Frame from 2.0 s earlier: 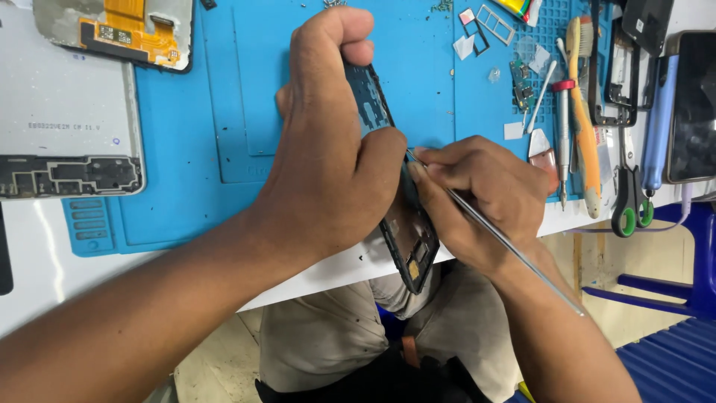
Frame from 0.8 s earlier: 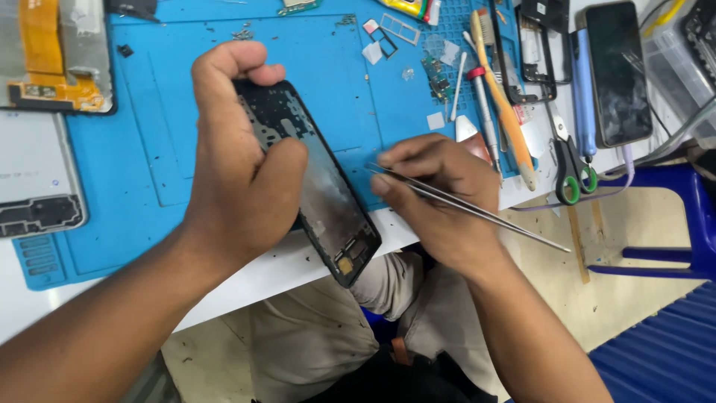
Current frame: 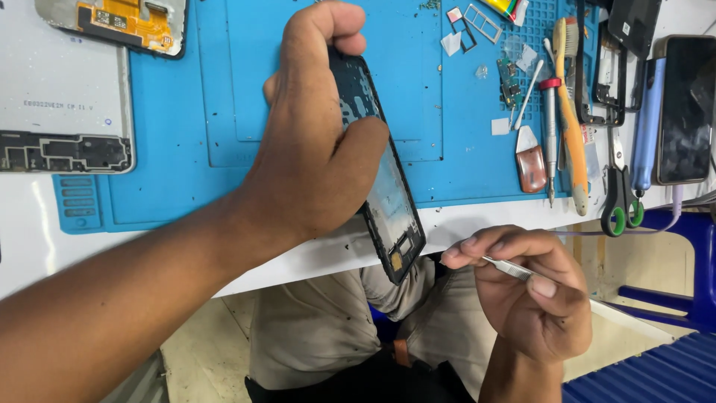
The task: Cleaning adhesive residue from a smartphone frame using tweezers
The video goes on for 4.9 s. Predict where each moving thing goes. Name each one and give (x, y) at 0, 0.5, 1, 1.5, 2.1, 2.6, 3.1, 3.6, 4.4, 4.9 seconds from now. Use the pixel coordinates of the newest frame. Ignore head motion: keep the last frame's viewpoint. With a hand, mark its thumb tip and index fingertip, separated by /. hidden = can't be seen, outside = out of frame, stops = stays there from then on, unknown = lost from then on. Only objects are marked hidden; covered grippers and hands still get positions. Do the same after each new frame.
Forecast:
metal tweezers: (548, 284) (568, 299) (569, 304) (535, 246) (503, 225) (498, 232) (498, 237) (490, 255) (468, 249) (471, 221)
right hand: (537, 284)/(499, 253) (535, 289)/(521, 255) (542, 301)/(503, 265) (475, 220)/(499, 217) (453, 191)/(477, 202) (445, 200)/(474, 211) (451, 206)/(474, 215) (448, 221)/(473, 236) (437, 220)/(453, 230) (430, 192)/(447, 204)

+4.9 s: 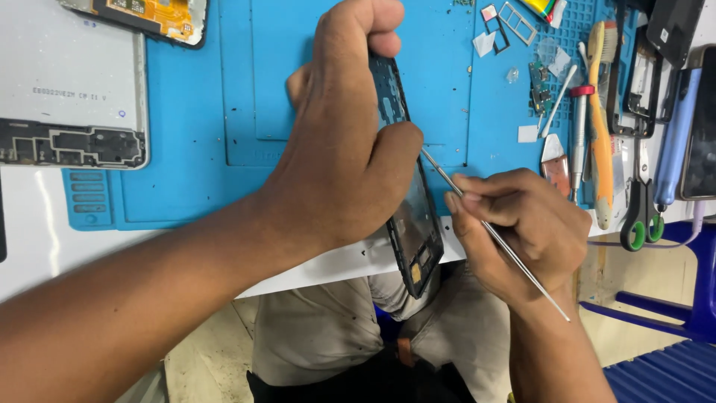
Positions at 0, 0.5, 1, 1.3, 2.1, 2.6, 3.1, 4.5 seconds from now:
metal tweezers: (494, 234) (497, 230) (512, 230) (511, 237) (504, 227) (510, 253) (515, 268) (491, 216)
right hand: (452, 201)/(469, 215) (453, 197)/(469, 211) (460, 196)/(473, 202) (461, 202)/(479, 212) (456, 193)/(471, 203) (463, 219)/(479, 230) (468, 234)/(484, 245) (447, 171)/(458, 184)

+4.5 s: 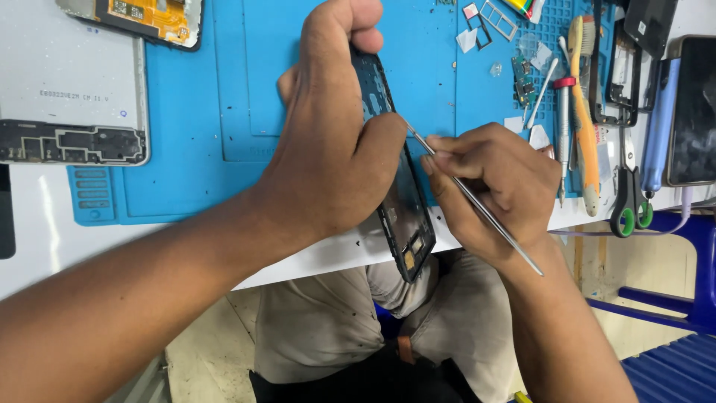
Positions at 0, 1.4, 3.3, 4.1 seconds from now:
black smartphone frame: (393, 166) (392, 166) hidden (378, 168)
metal tweezers: (474, 200) (473, 189) (512, 220) (507, 219)
right hand: (431, 160)/(442, 172) (429, 151)/(440, 163) (489, 190)/(508, 187) (491, 188)/(496, 187)

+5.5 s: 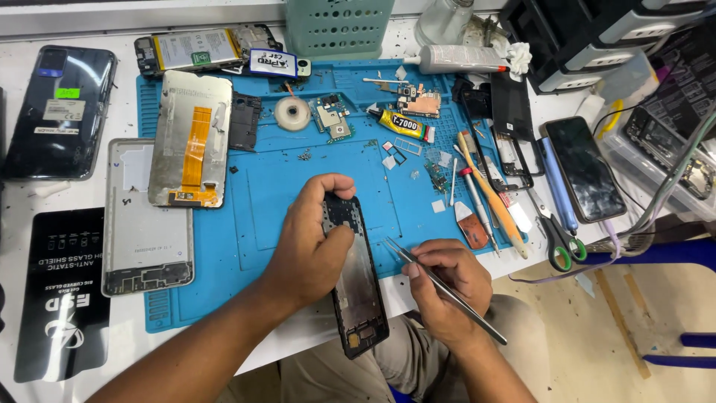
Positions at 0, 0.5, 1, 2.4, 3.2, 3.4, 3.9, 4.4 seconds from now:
metal tweezers: (445, 289) (453, 288) (451, 286) (425, 281) (415, 283) stops
right hand: (412, 262)/(421, 264) (428, 263)/(432, 258) (425, 263)/(431, 258) (396, 264)/(408, 270) (389, 264)/(402, 274) (390, 256)/(397, 267) stops

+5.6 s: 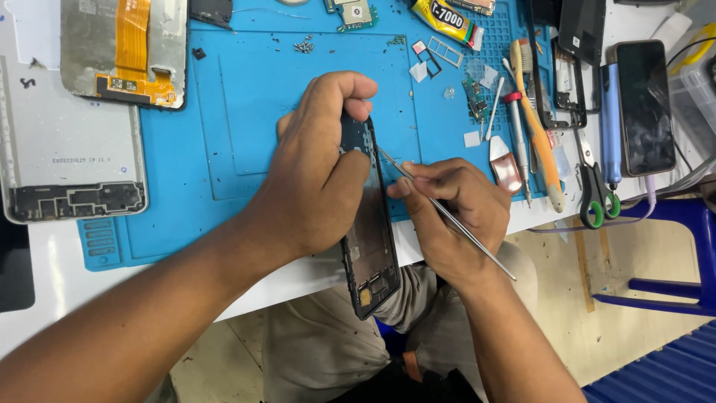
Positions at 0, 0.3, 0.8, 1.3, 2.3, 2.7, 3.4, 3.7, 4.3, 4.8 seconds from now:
right hand: (407, 181)/(421, 196) (407, 188)/(426, 207) (404, 183)/(425, 200) (404, 181)/(419, 198) (410, 187)/(432, 207) (408, 187)/(431, 209) (399, 177)/(417, 195) (401, 174)/(417, 191) (399, 178)/(417, 195) (396, 172)/(414, 189)

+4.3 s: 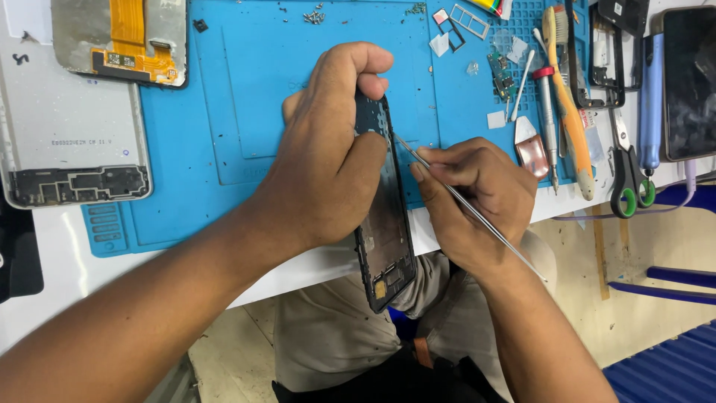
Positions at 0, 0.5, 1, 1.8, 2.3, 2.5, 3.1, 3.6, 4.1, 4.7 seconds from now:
metal tweezers: (470, 207) (472, 206) (488, 202) (484, 204) (466, 216) (468, 211) (470, 202) (474, 203) (478, 206) (482, 205)
right hand: (418, 161)/(438, 180) (415, 155)/(435, 174) (423, 163)/(454, 171) (438, 167)/(454, 180) (427, 182)/(445, 192) (427, 179)/(442, 190) (423, 169)/(446, 183) (426, 167)/(454, 186) stops

